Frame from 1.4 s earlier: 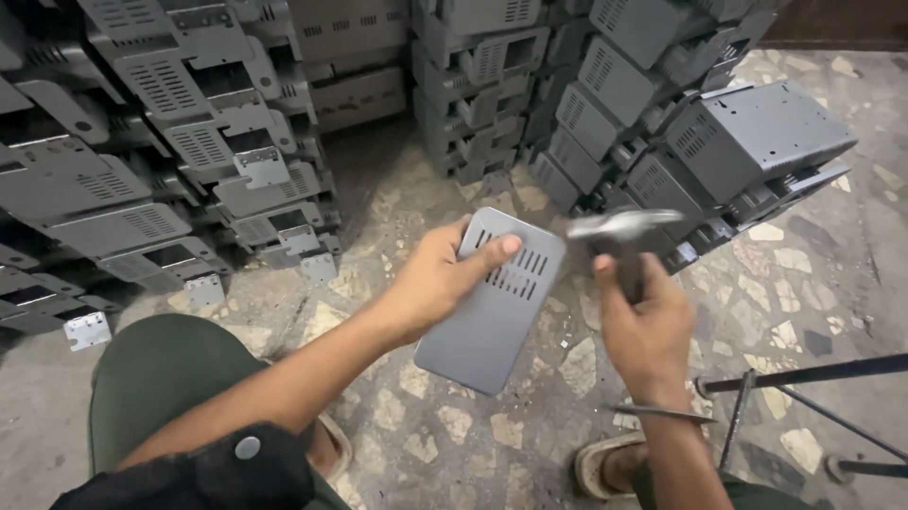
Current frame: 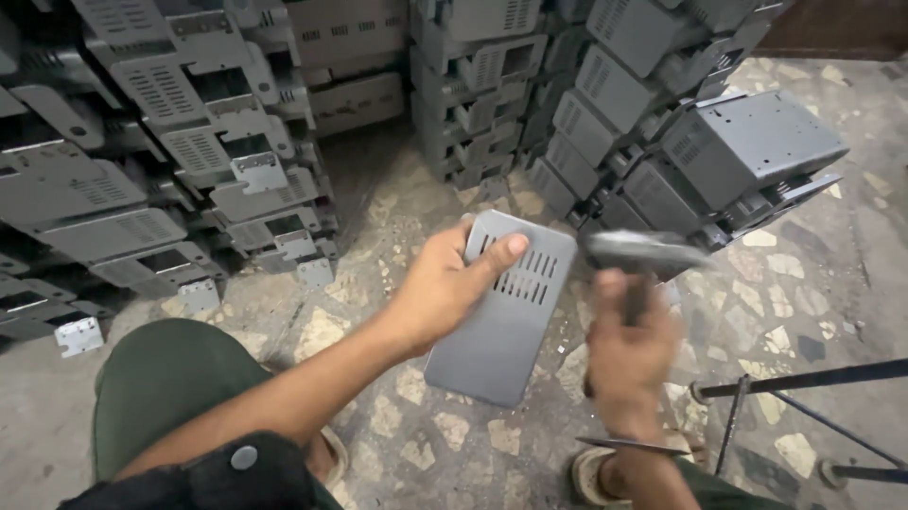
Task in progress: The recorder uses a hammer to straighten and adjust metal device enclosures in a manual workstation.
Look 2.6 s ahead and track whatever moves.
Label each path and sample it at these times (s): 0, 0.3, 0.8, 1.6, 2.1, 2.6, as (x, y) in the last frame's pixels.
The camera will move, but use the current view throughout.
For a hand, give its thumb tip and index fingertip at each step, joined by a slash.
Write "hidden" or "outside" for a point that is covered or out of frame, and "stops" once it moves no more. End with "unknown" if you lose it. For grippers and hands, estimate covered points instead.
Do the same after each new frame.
gray vented metal enclosure: (501, 310) (500, 305) (497, 304) (431, 177) outside (223, 5)
claw hammer with dark handle: (636, 276) (697, 291) (639, 268) (613, 160) outside outside
left hand: (517, 246)/(514, 262) (511, 239)/(514, 252) (510, 237)/(510, 248) (186, 47)/(249, 96) outside outside
right hand: (608, 278)/(601, 274) (660, 270)/(659, 286) (607, 266)/(604, 263) (570, 132)/(567, 127) outside outside

